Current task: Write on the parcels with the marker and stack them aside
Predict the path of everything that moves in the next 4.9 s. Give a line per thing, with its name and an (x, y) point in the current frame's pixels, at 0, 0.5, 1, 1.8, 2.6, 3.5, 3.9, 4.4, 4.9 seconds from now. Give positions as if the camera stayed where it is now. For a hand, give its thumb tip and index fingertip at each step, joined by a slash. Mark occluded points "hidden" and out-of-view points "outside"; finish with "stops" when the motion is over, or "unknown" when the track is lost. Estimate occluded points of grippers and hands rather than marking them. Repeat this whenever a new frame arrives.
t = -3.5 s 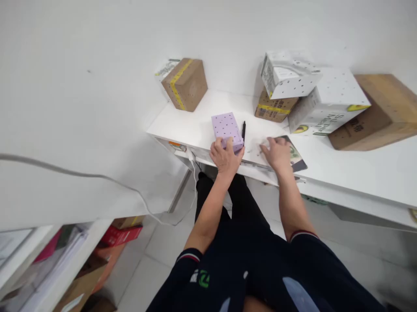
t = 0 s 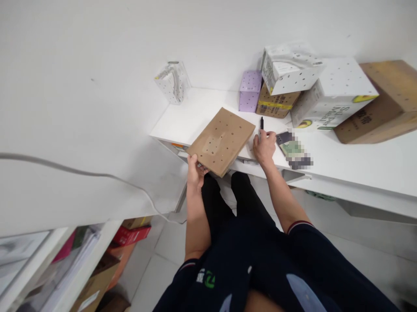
brown dotted box with yellow tape: (222, 141) (224, 142) (221, 138) (219, 135) (222, 134) (223, 128) (217, 119) (225, 114) (245, 117)
black marker: (262, 127) (262, 127) (262, 127) (263, 126) (262, 124) (256, 133) (262, 127) (251, 135) (262, 144)
left hand: (195, 153)/(198, 152) (193, 154)/(188, 148) (191, 153)/(194, 145) (189, 154)/(195, 145) (211, 151)/(205, 145) (207, 154)/(199, 144) (211, 142)/(204, 129) (230, 137)/(222, 119) (231, 142)/(229, 132)
right hand: (257, 137)/(259, 131) (262, 142)/(257, 132) (257, 145)/(250, 142) (256, 145)/(247, 142) (264, 138)/(260, 130) (258, 138)/(257, 141) (259, 139)/(260, 137) (248, 139)/(250, 134) (262, 138)/(268, 138)

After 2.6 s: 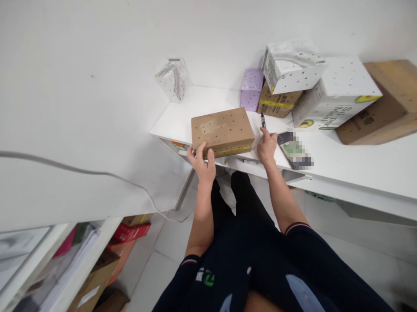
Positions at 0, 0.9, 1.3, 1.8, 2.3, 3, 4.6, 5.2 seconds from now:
brown dotted box with yellow tape: (222, 133) (221, 128) (214, 119) (225, 112) (245, 115) (238, 126) (230, 124) (230, 124)
black marker: (263, 123) (257, 132) (263, 127) (251, 134) (263, 143) (286, 133) hidden (232, 114)
left hand: (211, 150)/(205, 143) (206, 153)/(198, 143) (211, 141)/(204, 128) (230, 136)/(222, 118) (231, 141)/(230, 131) (221, 147)/(221, 140) (236, 139)/(230, 134) (235, 140)/(230, 134)
right hand: (265, 137)/(261, 129) (258, 137)/(257, 140) (259, 138)/(260, 136) (248, 138)/(250, 134) (262, 138)/(268, 138) (274, 145)/(281, 137) unknown

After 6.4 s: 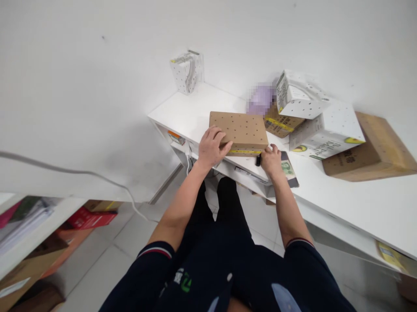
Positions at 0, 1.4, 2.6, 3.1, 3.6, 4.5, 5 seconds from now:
brown dotted box with yellow tape: (238, 133) (244, 135) (244, 135) (244, 135) (244, 135) (233, 131) (214, 111)
black marker: (259, 159) (248, 164) (248, 164) (248, 164) (248, 164) (248, 164) (262, 146)
smartphone with banknote in case: (287, 169) (222, 175) (222, 143) (219, 144) (246, 146) (296, 169) (298, 174)
right hand: (264, 155)/(259, 151) (237, 167)/(211, 166) (237, 138)/(211, 134) (235, 138)/(210, 136) (260, 142)/(240, 137) (288, 170)/(299, 166) (251, 155)/(254, 148)

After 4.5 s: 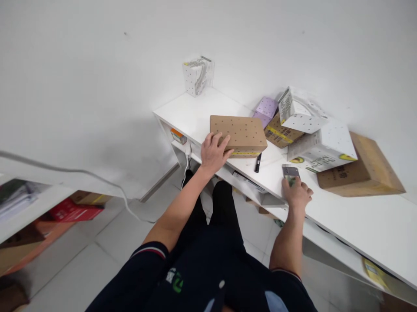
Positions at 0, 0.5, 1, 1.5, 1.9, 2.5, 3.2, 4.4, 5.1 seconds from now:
brown dotted box with yellow tape: (238, 136) (221, 115) (242, 104) stops
small white Super Meal box: (198, 75) (198, 75) (198, 75) (201, 73) (204, 72) (203, 128) (236, 156) (229, 168) (230, 143)
black marker: (258, 161) (271, 150) (268, 126) (255, 114) (256, 115) (272, 142) (272, 151) (268, 148) (272, 149)
left hand: (231, 149)/(228, 137) (224, 127)/(218, 115) (245, 112)/(246, 105) (208, 78)/(190, 62) (212, 75)/(201, 74) (206, 140)/(193, 128) (224, 168)/(218, 162) (218, 187)/(221, 170) (223, 162)/(210, 140)
right hand: (285, 179)/(295, 177) (252, 161)/(255, 155) (250, 160)/(253, 156) (250, 159)/(251, 156) (250, 159)/(252, 156) (255, 161)/(255, 156) (267, 163)/(265, 156) stops

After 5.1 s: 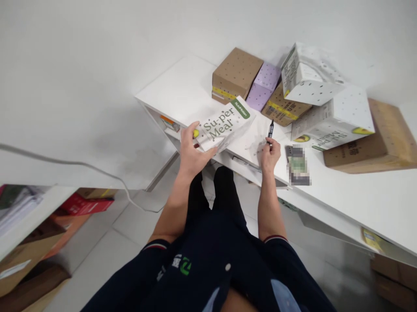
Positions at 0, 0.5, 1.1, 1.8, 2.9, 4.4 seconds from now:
small white Super Meal box: (223, 127) (227, 124) (231, 132) (230, 132) (224, 125) (231, 131)
left hand: (217, 149)/(200, 124) (221, 143)/(204, 119) (215, 154)/(211, 137) (215, 141)/(206, 134) (219, 150)/(193, 129) (219, 154)/(204, 131)

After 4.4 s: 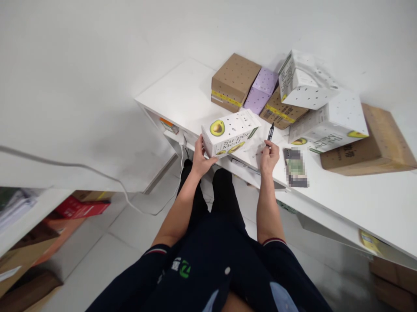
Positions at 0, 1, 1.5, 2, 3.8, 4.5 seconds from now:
black marker: (270, 135) (275, 143) (276, 145) (270, 131) (269, 138) (253, 142)
left hand: (218, 157)/(203, 133) (225, 153)/(221, 144) (238, 149)/(238, 141) stops
right hand: (267, 148)/(265, 142) (275, 150)/(275, 141) (271, 144)/(277, 143) (259, 121)/(261, 121) (265, 131)/(264, 124) (283, 163)/(302, 157)

